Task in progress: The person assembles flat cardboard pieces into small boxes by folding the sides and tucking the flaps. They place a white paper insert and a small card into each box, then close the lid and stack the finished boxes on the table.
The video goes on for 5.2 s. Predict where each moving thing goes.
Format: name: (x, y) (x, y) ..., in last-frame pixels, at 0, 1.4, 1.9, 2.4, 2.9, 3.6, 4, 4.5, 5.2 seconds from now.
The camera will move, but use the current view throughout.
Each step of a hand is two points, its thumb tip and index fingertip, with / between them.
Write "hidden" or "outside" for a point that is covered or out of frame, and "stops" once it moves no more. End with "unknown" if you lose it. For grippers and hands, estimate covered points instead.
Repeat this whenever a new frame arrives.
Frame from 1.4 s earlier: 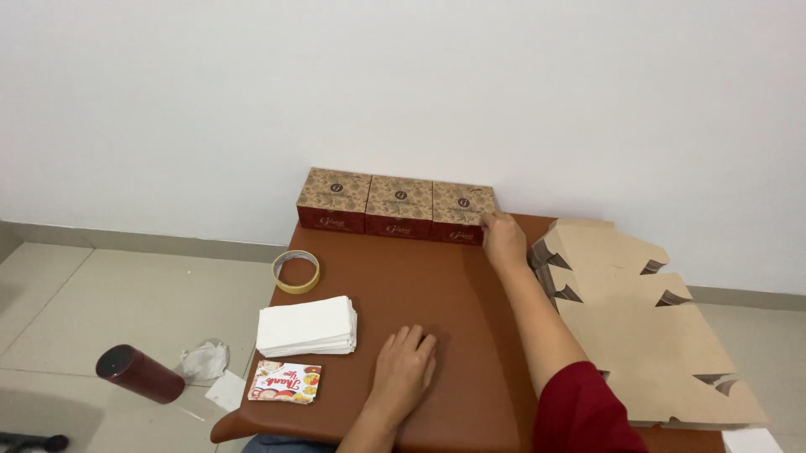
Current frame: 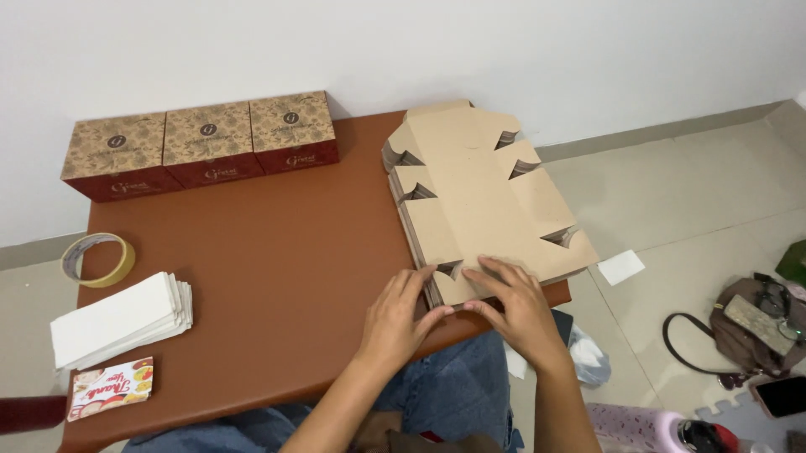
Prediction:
foldable cardboard box with red print: (485, 204) (472, 207) (328, 296) (312, 279) (319, 280) (316, 277) (309, 316) (316, 303) (314, 310)
left hand: (450, 312)/(434, 268) (439, 344)/(443, 310) (287, 423)/(265, 390) (248, 362)/(240, 354) (226, 362)/(235, 341) (300, 415)/(260, 341) (221, 436)/(234, 410) (239, 352)/(207, 328) (239, 378)/(187, 344)
right hand: (463, 303)/(462, 272) (480, 285)/(478, 274) (289, 413)/(283, 402) (364, 334)/(355, 308) (270, 410)/(282, 339) (350, 383)/(355, 313) (428, 387)/(379, 358) (377, 328)/(383, 285) (302, 356)/(277, 332)

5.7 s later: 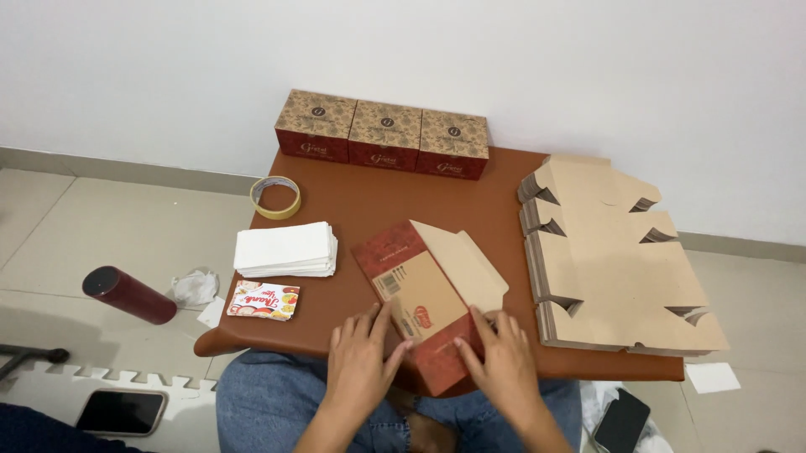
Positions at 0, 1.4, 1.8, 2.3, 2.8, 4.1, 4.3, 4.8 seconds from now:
foldable cardboard box with red print: (428, 297) (424, 286) (447, 280) (422, 296) (427, 295) (421, 289) (430, 289) (423, 234)
left hand: (410, 343)/(387, 300) (422, 312)/(416, 274) (456, 318)/(443, 291) (388, 329)/(381, 286) (388, 321)/(386, 292) (403, 358)/(384, 314) (436, 402)/(437, 347) (411, 368)/(419, 348)
right hand: (459, 341)/(475, 308) (471, 330)/(488, 302) (513, 300)/(517, 300) (454, 316)/(464, 273) (443, 296)/(461, 262) (465, 347)/(471, 306) (515, 305)/(505, 287) (481, 189)/(479, 181)

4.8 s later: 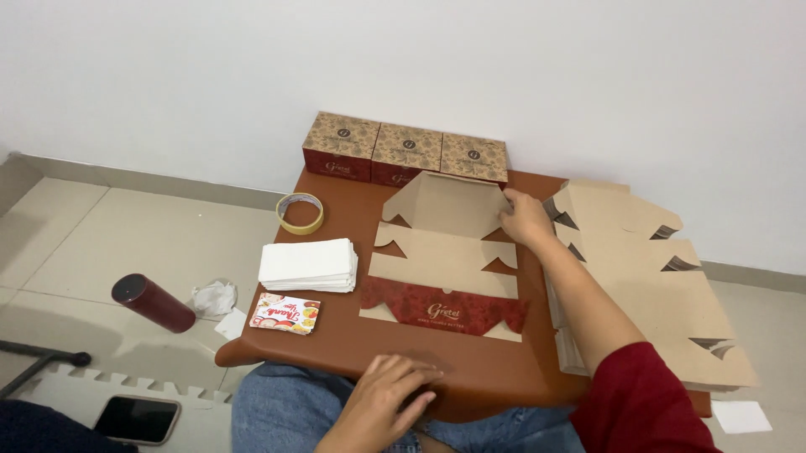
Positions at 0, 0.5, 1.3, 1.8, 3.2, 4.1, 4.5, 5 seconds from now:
foldable cardboard box with red print: (443, 258) (449, 261) (457, 277) (451, 276) (441, 270) (435, 275) stops
left hand: (431, 397)/(440, 376) (420, 313)/(414, 272) (451, 367)/(448, 337) (473, 360)/(462, 308) (475, 358)/(461, 314) (463, 359)/(457, 315) (364, 371)/(347, 358) (414, 385)/(417, 358)
right hand: (503, 215)/(502, 208) (496, 322)/(492, 296) (518, 396)/(520, 371) (487, 370)/(487, 355) (478, 286)/(478, 267) (475, 344)/(474, 312) (466, 348)/(475, 315) (467, 349)/(477, 315)

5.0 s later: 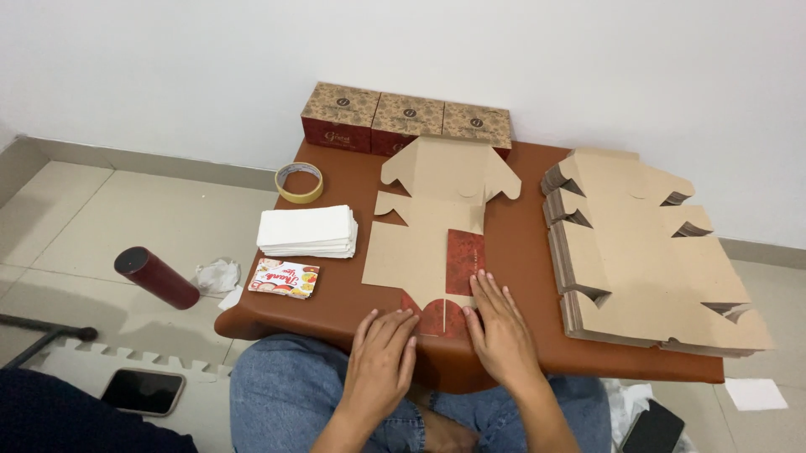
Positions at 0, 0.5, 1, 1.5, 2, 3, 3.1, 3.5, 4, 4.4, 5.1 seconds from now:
foldable cardboard box with red print: (431, 239) (431, 241) (432, 239) (432, 239) (433, 238) (442, 248) (442, 252) stops
left hand: (413, 341)/(416, 317) (416, 313)/(371, 274) (416, 314)/(371, 288) (417, 314)/(365, 285) (415, 313)/(363, 284) (421, 257)/(422, 237) (420, 260)/(399, 238) (426, 269)/(409, 229) (415, 239)/(419, 222) (418, 225)/(399, 212) (418, 226)/(416, 204)
right hand: (465, 311)/(475, 279) (463, 312)/(473, 280) (465, 311)/(474, 279) (464, 312)/(474, 280) (463, 313)/(475, 279) (470, 325)/(475, 292) (471, 329)/(476, 296) (469, 330)/(476, 298) (483, 319)/(476, 298) (494, 248)/(480, 232) (458, 231)/(469, 209)

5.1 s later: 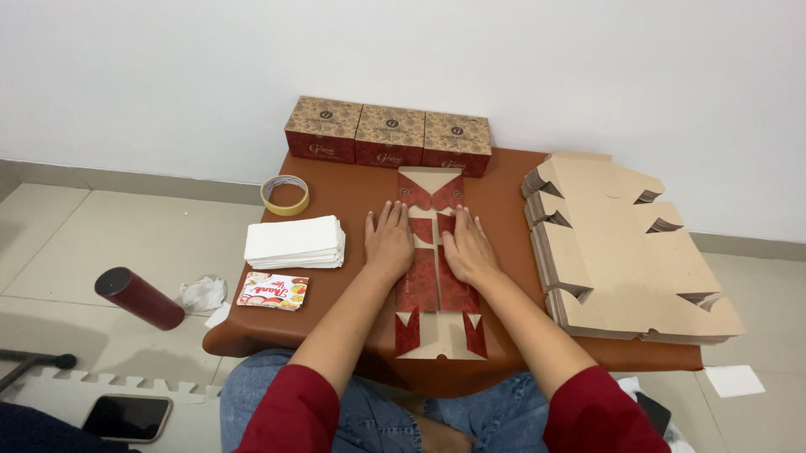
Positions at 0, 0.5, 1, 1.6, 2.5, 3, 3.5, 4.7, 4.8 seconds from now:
foldable cardboard box with red print: (433, 259) (435, 262) (434, 264) (444, 277) (408, 285) (401, 283) (394, 284) (446, 274) (438, 270)
left hand: (406, 231)/(404, 209) (412, 209)/(409, 189) (417, 209)/(420, 194) (412, 206)/(408, 207) (424, 307)/(424, 281) (448, 309)/(452, 300) (445, 318)/(453, 309) (395, 321)/(409, 291) (415, 343)/(418, 309)
right hand: (446, 235)/(455, 213) (444, 192)/(451, 191) (452, 187)/(458, 197) (527, 365)/(510, 337) (526, 327)/(528, 297) (510, 321)/(501, 320) (486, 322)/(481, 323) (466, 384)/(442, 349) (453, 383)/(428, 354)

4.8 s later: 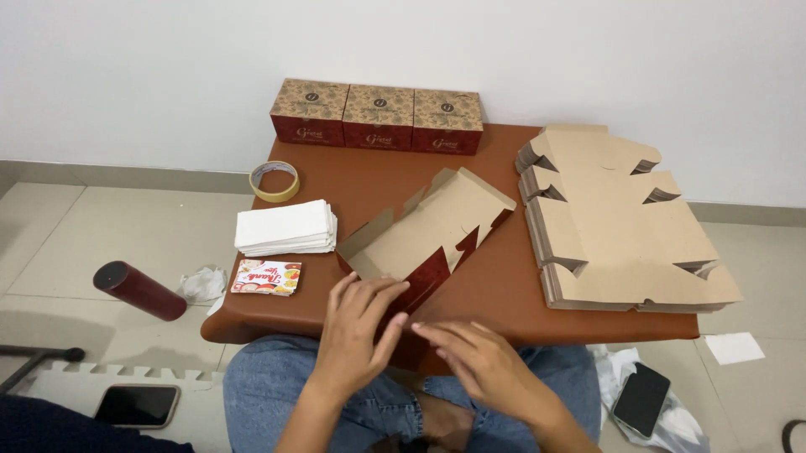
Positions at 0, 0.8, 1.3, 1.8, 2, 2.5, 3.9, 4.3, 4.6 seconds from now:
foldable cardboard box with red print: (423, 244) (423, 246) (426, 243) (426, 240) (426, 240) (424, 239) (432, 252) (439, 251) (432, 250)
left hand: (403, 316)/(405, 284) (392, 309)/(384, 308) (406, 299)/(398, 292) (410, 294)/(404, 291) (408, 294)/(404, 290) (412, 295)/(406, 293) (401, 302)/(409, 278) (413, 275)/(406, 275) (368, 250)/(375, 253)
right hand: (443, 354)/(417, 327) (425, 279)/(426, 280) (429, 283)/(433, 287) (494, 256)/(485, 225) (486, 265)/(488, 242) (469, 269)/(466, 266) (464, 288)/(459, 273) (441, 304)/(435, 301) (450, 298)/(447, 297)

